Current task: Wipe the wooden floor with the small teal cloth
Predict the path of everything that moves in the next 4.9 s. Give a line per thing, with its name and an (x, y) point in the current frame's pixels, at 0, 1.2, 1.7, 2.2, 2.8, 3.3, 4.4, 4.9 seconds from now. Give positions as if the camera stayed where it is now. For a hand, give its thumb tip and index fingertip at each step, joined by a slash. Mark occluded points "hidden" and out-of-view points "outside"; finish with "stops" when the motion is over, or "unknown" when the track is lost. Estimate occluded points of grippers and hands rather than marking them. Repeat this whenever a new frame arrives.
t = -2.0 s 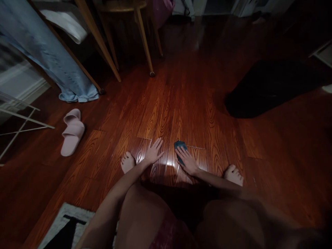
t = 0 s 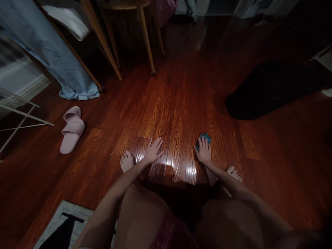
small teal cloth: (204, 140) (177, 152) (210, 141) (183, 146) (180, 153) (202, 145) (186, 144) (187, 150)
right hand: (194, 145)/(199, 136) (176, 164)/(171, 154) (202, 146)/(205, 139) (182, 156)/(177, 148) (178, 165)/(173, 156) (194, 151)/(196, 141) (184, 153)/(180, 144) (182, 162)/(179, 151)

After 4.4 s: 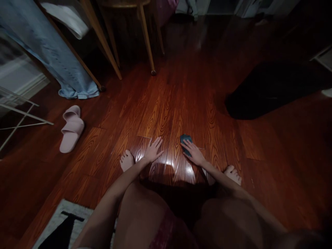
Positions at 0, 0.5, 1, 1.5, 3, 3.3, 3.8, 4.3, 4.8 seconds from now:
small teal cloth: (186, 143) (187, 150) (198, 144) (198, 140) (193, 145) (175, 150) (178, 153) (210, 139) (178, 149)
right hand: (184, 152)/(181, 144) (182, 161)/(179, 151) (191, 152)/(191, 141) (191, 147)/(191, 138) (186, 152)/(186, 143) (175, 162)/(169, 153) (177, 165)/(172, 156) (201, 143)/(204, 135) (177, 159)/(172, 151)

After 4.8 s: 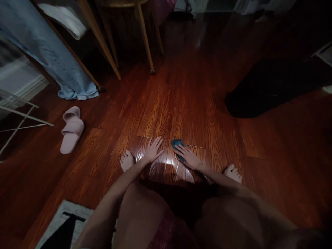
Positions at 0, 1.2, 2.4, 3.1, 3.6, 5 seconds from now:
small teal cloth: (178, 148) (204, 141) (183, 145) (188, 151) (190, 143) (185, 139)
left hand: (164, 151)/(163, 139) (164, 150)/(164, 139) (164, 151)/(163, 139) (164, 150)/(163, 139) (164, 151)/(164, 139) (156, 146)/(155, 136)
right hand: (178, 158)/(173, 150) (196, 147)/(198, 138) (182, 156)/(177, 147) (186, 163)/(181, 153) (185, 154)/(182, 144) (178, 148)/(179, 137)

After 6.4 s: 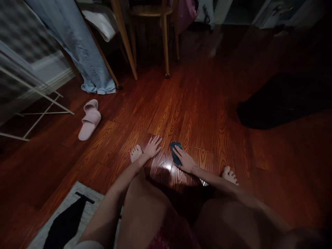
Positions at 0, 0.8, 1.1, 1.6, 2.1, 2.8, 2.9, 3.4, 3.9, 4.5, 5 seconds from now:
small teal cloth: (176, 151) (182, 139) (183, 142) (181, 141) (163, 143) (162, 142) (159, 144) (173, 131) (158, 140) (166, 134) (161, 141)
left hand: (161, 147)/(162, 139) (158, 150)/(160, 141) (159, 150)/(161, 141) (158, 150)/(160, 141) (152, 155)/(150, 144) (151, 152)/(149, 141) stops
right hand: (174, 163)/(172, 149) (176, 146)/(176, 135) (178, 150)/(177, 139) (176, 147)/(177, 137) (162, 152)/(158, 144) (159, 151)/(157, 141) (158, 154)/(154, 145) (168, 136)/(170, 128) (155, 149)/(153, 139) (164, 143)/(162, 135) (159, 151)/(157, 142)

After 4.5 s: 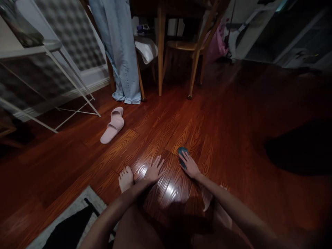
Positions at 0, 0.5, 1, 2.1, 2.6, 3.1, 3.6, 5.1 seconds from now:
small teal cloth: (183, 154) (178, 162) (180, 157) (178, 167) (185, 159) (190, 157) (176, 170) (180, 162)
right hand: (180, 164)/(178, 155) (173, 173)/(172, 161) (174, 166)/(174, 155) (175, 180)/(173, 167) (179, 167)/(180, 156) (184, 165)/(184, 155) (173, 183)/(170, 170) (176, 172)/(175, 161)

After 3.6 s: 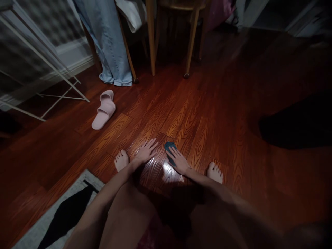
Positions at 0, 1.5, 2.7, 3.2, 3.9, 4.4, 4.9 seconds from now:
small teal cloth: (171, 150) (175, 143) (150, 143) (138, 140) (145, 138) (150, 143) (145, 147)
left hand: (157, 152)/(159, 142) (157, 151)/(159, 142) (156, 157)/(156, 143) (147, 144)/(142, 136) (147, 150)/(150, 138) (154, 158)/(155, 146) (153, 160)/(152, 148)
right hand: (168, 162)/(166, 151) (171, 153)/(170, 142) (177, 155)/(174, 145) stops

